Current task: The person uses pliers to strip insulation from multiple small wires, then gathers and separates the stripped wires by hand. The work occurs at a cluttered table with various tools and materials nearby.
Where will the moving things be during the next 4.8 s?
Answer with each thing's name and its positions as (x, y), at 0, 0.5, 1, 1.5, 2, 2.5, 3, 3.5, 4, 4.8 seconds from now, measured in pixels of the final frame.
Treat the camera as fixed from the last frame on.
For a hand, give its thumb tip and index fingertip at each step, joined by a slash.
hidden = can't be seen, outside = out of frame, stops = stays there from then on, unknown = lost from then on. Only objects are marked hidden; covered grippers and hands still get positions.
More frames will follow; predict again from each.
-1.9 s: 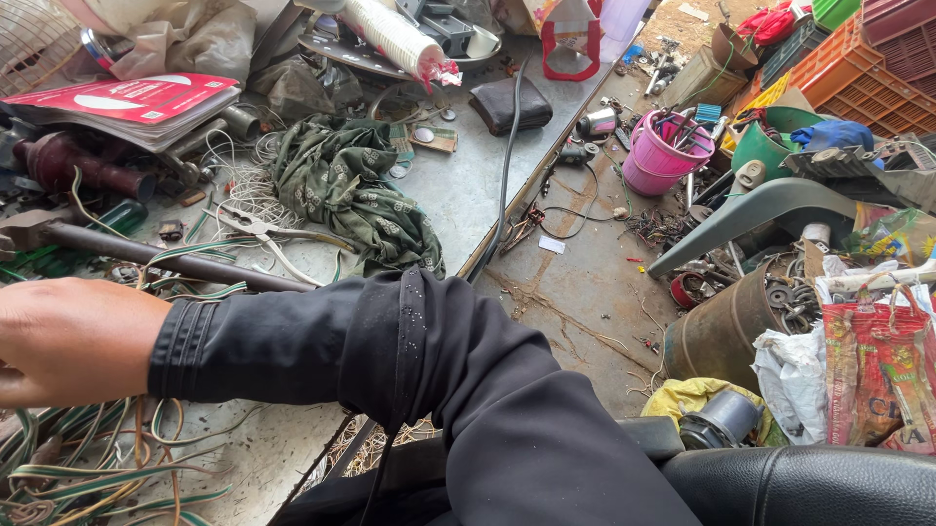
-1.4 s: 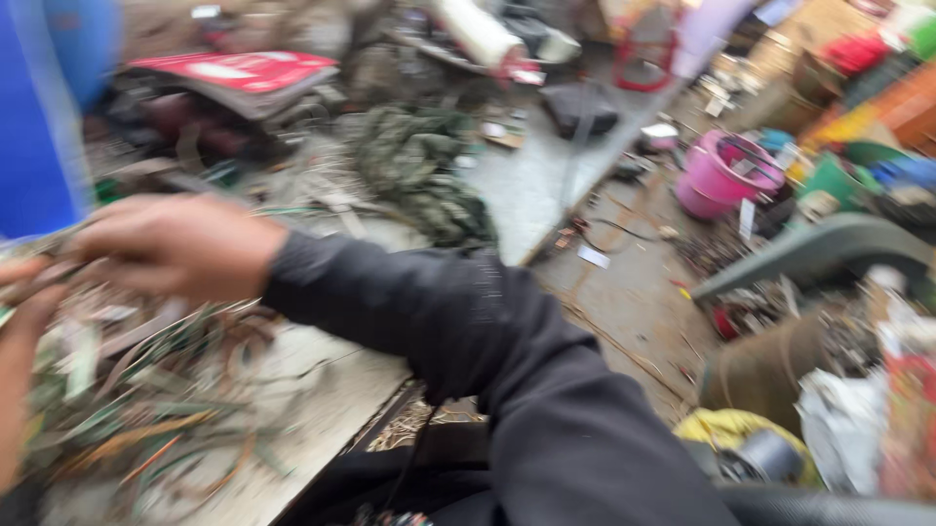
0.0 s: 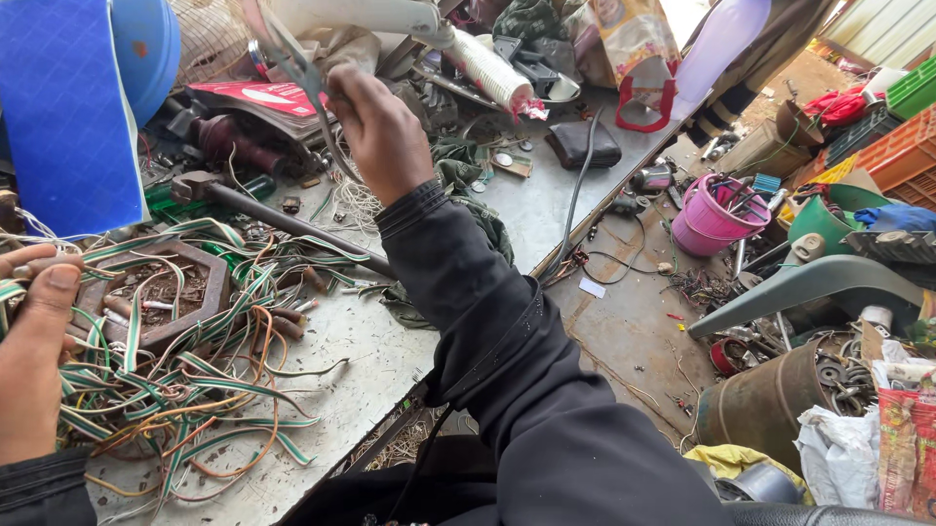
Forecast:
metal long-nose pliers: (303, 76) (177, 261) (175, 279) (167, 279) (160, 276) (137, 287) (141, 292) (167, 261) (190, 248) (174, 248)
bundle of green and white striped wires: (15, 289) (0, 304) outside (37, 308) (39, 304) (74, 305) (96, 309) (104, 316) (120, 310) (10, 303)
left hand: (68, 271)/(64, 260) (72, 267)/(43, 254) (55, 265)/(30, 244) (118, 272)/(95, 248) (110, 271)/(99, 255) (119, 291)/(93, 260) (136, 289)/(108, 270) (154, 291)/(107, 268) (174, 281)/(146, 259) (85, 262)/(84, 245)
right hand: (337, 103)/(340, 83) (219, 280)/(203, 270) (190, 304)/(191, 277) (195, 296)/(184, 284) (196, 286)/(180, 277) (222, 251)/(188, 278) (224, 296)/(194, 302) (216, 278)/(189, 280) (222, 270)/(214, 256) (202, 268)/(168, 264)

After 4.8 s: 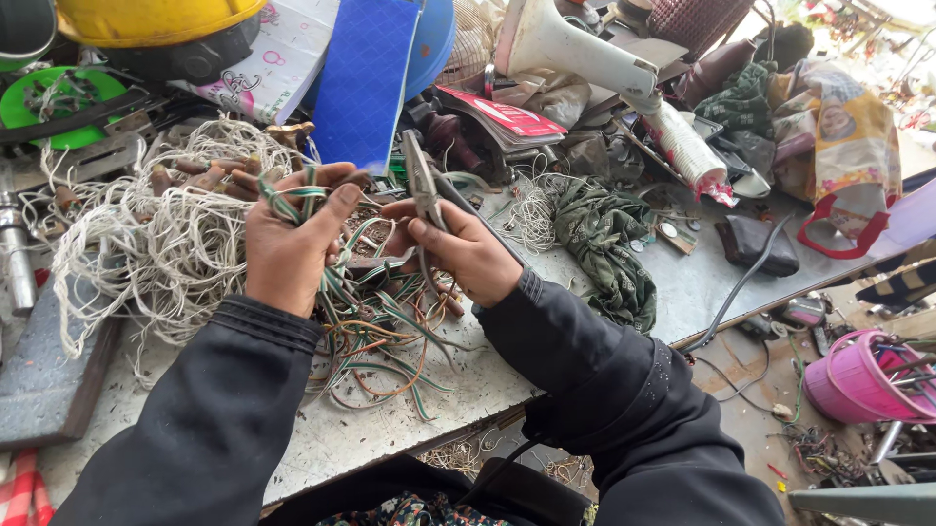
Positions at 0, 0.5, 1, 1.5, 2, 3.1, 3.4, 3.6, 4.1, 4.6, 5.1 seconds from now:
metal long-nose pliers: (426, 202) (411, 227) (413, 220) (415, 218) (421, 211) (420, 212) (427, 215) (425, 196) (411, 192) (542, 189) (539, 214)
bundle of green and white striped wires: (297, 199) (290, 199) (342, 221) (362, 225) (366, 230) (347, 239) (354, 240) (335, 225) (299, 204) (295, 196) (330, 214)
left hand: (353, 188)/(351, 176) (349, 188)/(339, 170) (388, 218)/(380, 196) (389, 228)/(382, 202) (392, 238)/(393, 211) (379, 233)/(382, 205) (386, 235)/(390, 208) (373, 220)/(377, 195) (349, 195)/(341, 181) (333, 189)/(328, 169) (352, 219)/(323, 158)
right hand: (417, 224)/(389, 211) (407, 258)/(387, 223) (405, 249)/(390, 215) (409, 249)/(394, 230) (405, 241)/(395, 226) (397, 249)/(407, 238) (398, 255)/(423, 254) (411, 229)/(410, 241) (424, 219)/(422, 214) (536, 202)/(563, 191) (418, 241)/(377, 214)

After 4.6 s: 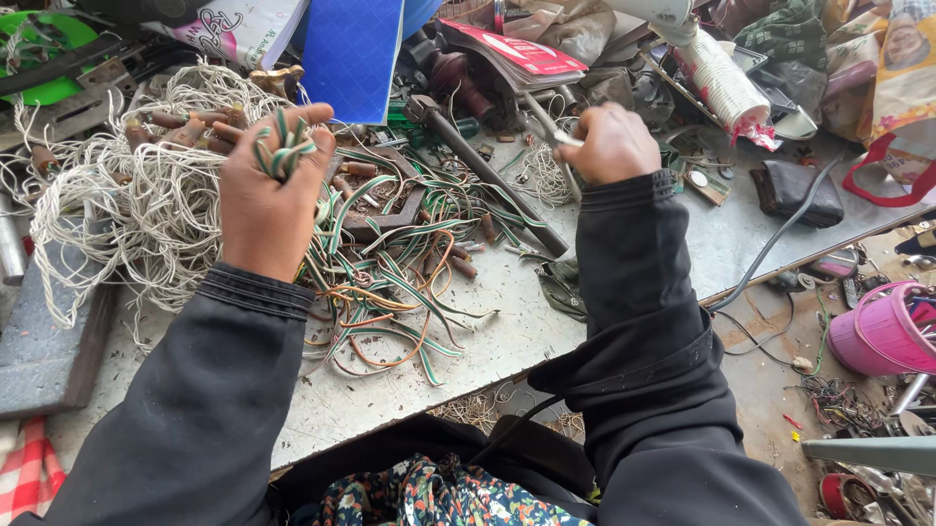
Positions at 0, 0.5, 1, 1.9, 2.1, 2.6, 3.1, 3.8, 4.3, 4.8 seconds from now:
metal long-nose pliers: (559, 140) (554, 168) stops
bundle of green and white striped wires: (287, 148) (326, 167) (263, 150) (344, 180) (368, 158) (414, 119) (384, 158) (364, 187) (318, 196) (361, 168)
left hand: (329, 139)/(323, 117) (351, 174)/(317, 104) (276, 115)/(269, 74) (375, 194)/(296, 90) (375, 212)/(306, 109) (353, 168)/(312, 118) (363, 211)/(354, 137) (324, 171)/(332, 127) (316, 145)/(270, 96) (387, 172)/(255, 103)
right hand: (551, 154)/(581, 142) (424, 197)/(378, 168) (433, 133)/(438, 128) (375, 227)/(360, 173) (386, 197)/(372, 159) (421, 164)/(415, 121) (393, 196)/(379, 149) (388, 225)/(373, 171) (366, 257)/(347, 187) (392, 221)/(373, 190)

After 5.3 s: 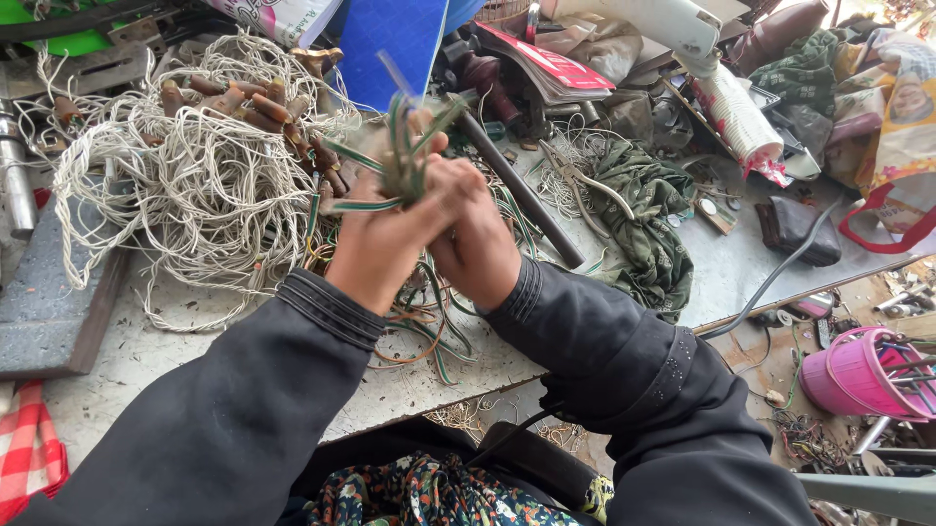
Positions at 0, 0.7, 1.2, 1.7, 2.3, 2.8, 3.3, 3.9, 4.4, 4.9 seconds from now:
metal long-nose pliers: (576, 178) (576, 178) (576, 178) (576, 178) (576, 178) (589, 159) (574, 105) (451, 167) (441, 181) (448, 162)
bundle of green and white striped wires: (404, 168) (204, 111) (227, 119) (344, 134) (405, 180) (275, 95) (234, 78) (294, 107) (304, 109) (331, 117)
left hand: (449, 174)/(425, 116) (215, 59)/(254, 38) (248, 68)/(281, 55) (374, 141)/(374, 112) (406, 187)/(425, 150) (327, 88)/(315, 56) (300, 70)/(283, 44) (356, 117)/(334, 70) (363, 120)/(342, 82) (371, 119)/(379, 88)
right hand: (424, 218)/(409, 176) (420, 242)/(373, 241) (388, 238)/(372, 214) (466, 144)/(453, 139) (444, 183)/(436, 156) (586, 184)/(595, 165) (582, 129)/(583, 113) (445, 190)/(437, 177) (434, 206)/(424, 192) (451, 177)/(416, 191)

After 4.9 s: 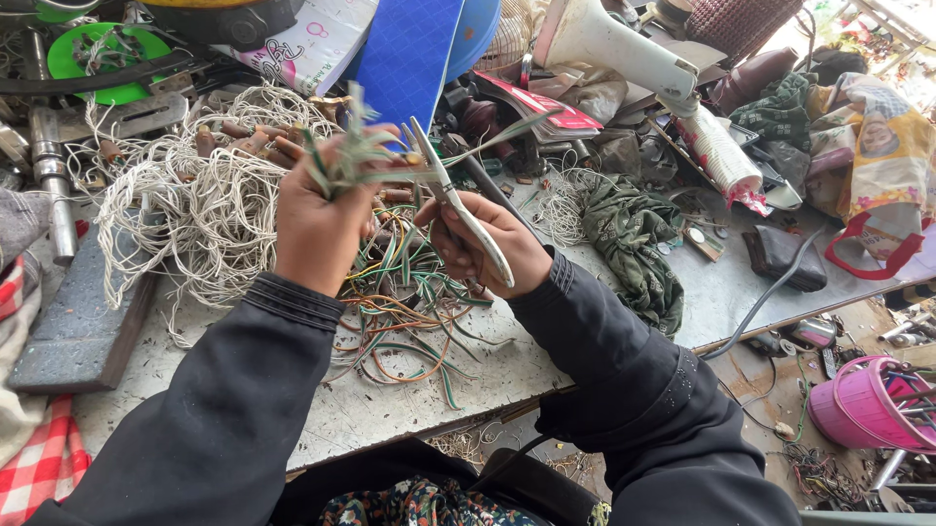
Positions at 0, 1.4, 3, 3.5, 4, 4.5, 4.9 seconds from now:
metal long-nose pliers: (449, 194) (462, 209) (443, 185) (435, 212) (449, 191) (439, 196) (499, 255)
bundle of green and white striped wires: (348, 158) (402, 194) (412, 225) (408, 215) (403, 205) (293, 150) (301, 147)
left hand: (382, 158)/(389, 133) (423, 199)/(415, 166) (429, 207)/(424, 176) unknown
right hand: (452, 207)/(421, 220) (493, 194)/(436, 209) (431, 235)/(428, 196) (381, 217)/(389, 198) (411, 225)/(407, 190) (424, 220)/(429, 201) (526, 146)/(521, 134)

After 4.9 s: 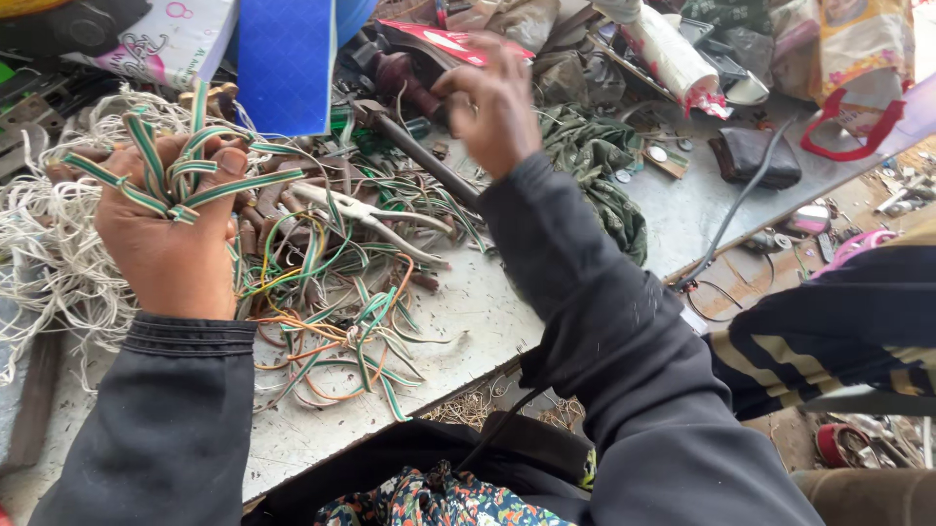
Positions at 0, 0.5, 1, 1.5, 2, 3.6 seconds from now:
bundle of green and white striped wires: (173, 172) (185, 178) (197, 182) (185, 176) outside outside
red and white booklet: (450, 42) (466, 31) (615, 31) (518, 33) (479, 101) (479, 101)
white notebook with pink print: (168, 37) (168, 37) (168, 37) (168, 37) (168, 37) outside
blue notebook: (285, 64) (285, 64) (285, 64) (285, 64) (285, 64) outside
left hand: (239, 156)/(208, 148) (247, 155)/(213, 153) (257, 158)/(222, 151) (245, 154)/(214, 151) outside outside
right hand: (453, 103)/(444, 92) (520, 52)/(524, 21) (678, 33)/(722, 6) (510, 64)/(501, 55) (311, 107)/(297, 97) outside

